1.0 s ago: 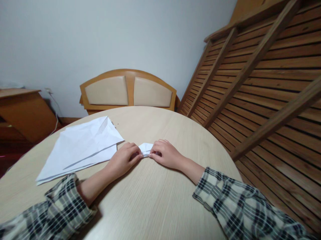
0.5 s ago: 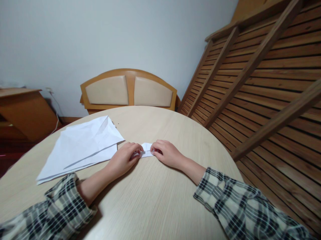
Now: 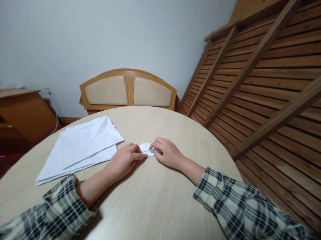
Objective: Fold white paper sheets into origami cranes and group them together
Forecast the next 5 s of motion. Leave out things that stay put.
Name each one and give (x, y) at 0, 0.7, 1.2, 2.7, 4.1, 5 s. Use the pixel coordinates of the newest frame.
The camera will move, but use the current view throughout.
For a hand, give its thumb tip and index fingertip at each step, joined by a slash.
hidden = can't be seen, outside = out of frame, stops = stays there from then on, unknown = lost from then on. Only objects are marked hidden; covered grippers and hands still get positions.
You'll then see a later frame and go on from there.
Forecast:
white folded paper crane: (146, 149) (147, 149) (146, 149) (145, 153) (147, 151) (149, 156)
left hand: (140, 156)/(149, 157) (139, 155)/(146, 152) (144, 159)/(144, 153) (145, 160)/(144, 152) (136, 154)/(145, 154) (146, 162)/(147, 160)
right hand: (155, 151)/(150, 150) (157, 148)/(149, 148) (154, 150)/(149, 152) (148, 159)/(148, 154) (157, 152)/(150, 154) (150, 153)/(152, 151)

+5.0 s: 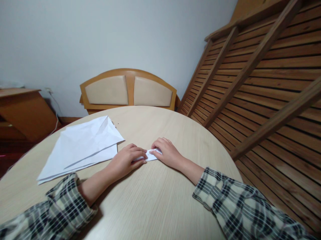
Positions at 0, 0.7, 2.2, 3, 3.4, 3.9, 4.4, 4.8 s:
white folded paper crane: (149, 155) (149, 156) (147, 155) (139, 148) (139, 148) (142, 154) (144, 157) (145, 160)
left hand: (146, 161)/(148, 160) (144, 159)/(149, 158) (144, 153)/(140, 157) (142, 143)/(141, 146) (144, 146)/(143, 148) (148, 152)/(145, 156) (147, 150)/(146, 158) (147, 153)/(145, 162)
right hand: (150, 152)/(153, 151) (151, 153)/(149, 154) (152, 148)/(147, 148) (148, 153)/(140, 149) (149, 153)/(143, 151) (143, 152)/(144, 156) (144, 151)/(143, 157) (145, 150)/(149, 156)

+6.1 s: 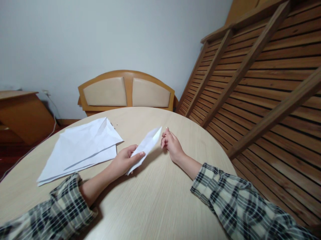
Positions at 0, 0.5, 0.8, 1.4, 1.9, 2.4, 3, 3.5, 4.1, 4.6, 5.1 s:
left hand: (147, 153)/(142, 157) (146, 148)/(144, 151) (142, 146)/(142, 152) (143, 147)/(142, 150) (144, 149)/(144, 151) (144, 151)/(145, 154) (147, 151)/(145, 155) (146, 150)/(143, 156) (143, 145)/(138, 154) (145, 149)/(144, 149) (141, 145)/(142, 147)
right hand: (165, 128)/(162, 137) (151, 147)/(145, 146) (150, 149)/(145, 149) (149, 151)/(145, 150) (148, 149)/(148, 151) (148, 147)/(153, 147) (147, 147)/(152, 149) (147, 149)/(152, 146) (144, 152)/(148, 151) (147, 152)/(151, 153) (148, 153)/(140, 148)

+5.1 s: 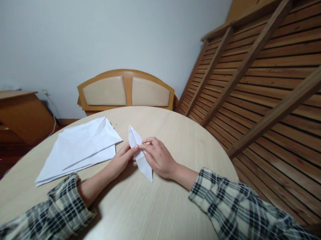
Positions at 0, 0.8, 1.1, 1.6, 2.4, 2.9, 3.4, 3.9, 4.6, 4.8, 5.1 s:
white folded paper crane: (140, 153) (139, 157) (140, 149) (139, 143) (140, 144) (141, 147) (144, 150) (146, 156) (148, 154) (148, 153) (141, 141)
left hand: (139, 145)/(140, 147) (141, 146)/(140, 151) (141, 145)/(141, 151) (142, 148)/(143, 151) (140, 145)/(142, 155) (140, 147)/(141, 157) (142, 150)/(142, 162) (145, 153)/(145, 165) (148, 156)/(145, 164) (147, 154)/(145, 163) (139, 145)/(141, 153)
right hand: (146, 154)/(138, 148) (144, 154)/(140, 154) (144, 153)/(141, 152) (142, 150)/(145, 150) (140, 153)/(147, 143) (138, 157)/(141, 151) (140, 153)/(140, 154) (147, 141)/(147, 152) (152, 136)/(154, 147) (157, 133)/(154, 145) (149, 140)/(149, 144)

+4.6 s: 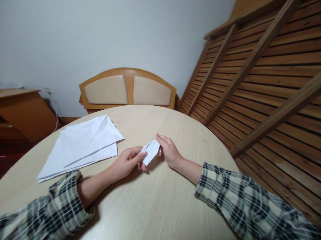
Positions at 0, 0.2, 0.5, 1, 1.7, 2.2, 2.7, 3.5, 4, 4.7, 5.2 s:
white folded paper crane: (150, 151) (151, 151) (143, 138) (144, 139) (146, 139) (145, 137) (145, 137) (145, 138) (144, 146) (145, 140) (145, 140)
left hand: (150, 153)/(147, 162) (149, 152)/(147, 161) (141, 143)/(143, 151) (142, 143)/(143, 152) (143, 146)/(143, 146) (147, 147)/(145, 146) (143, 144)/(145, 145) (141, 144)/(136, 136) (143, 145)/(140, 155) (145, 147)/(145, 149) (145, 146)/(145, 147)
right hand: (155, 133)/(156, 145) (159, 131)/(156, 143) (152, 137)/(151, 142) (146, 147)/(148, 146) (146, 148)/(150, 147) (146, 147)/(150, 146) (147, 146)/(147, 138) (147, 145)/(151, 145) (143, 152)/(146, 152) (148, 142)/(151, 135) (148, 145)/(150, 136)

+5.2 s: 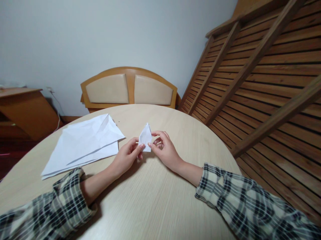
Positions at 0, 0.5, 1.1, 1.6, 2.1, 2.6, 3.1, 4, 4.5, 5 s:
left hand: (146, 145)/(146, 145) (146, 145)/(146, 145) (145, 145)/(148, 144) (143, 145)/(147, 144) (145, 144)/(144, 148) (143, 144)/(144, 149) (144, 145)/(143, 138) (143, 143)/(143, 144) (146, 146)/(144, 148) (145, 145)/(145, 149)
right hand: (149, 144)/(150, 135) (148, 146)/(144, 142) (152, 146)/(144, 145) (151, 146)/(144, 147) (153, 145)/(148, 143) (147, 142)/(152, 149) (148, 143)/(154, 150) (148, 145)/(148, 139) (148, 145)/(150, 136) (150, 146)/(142, 143)

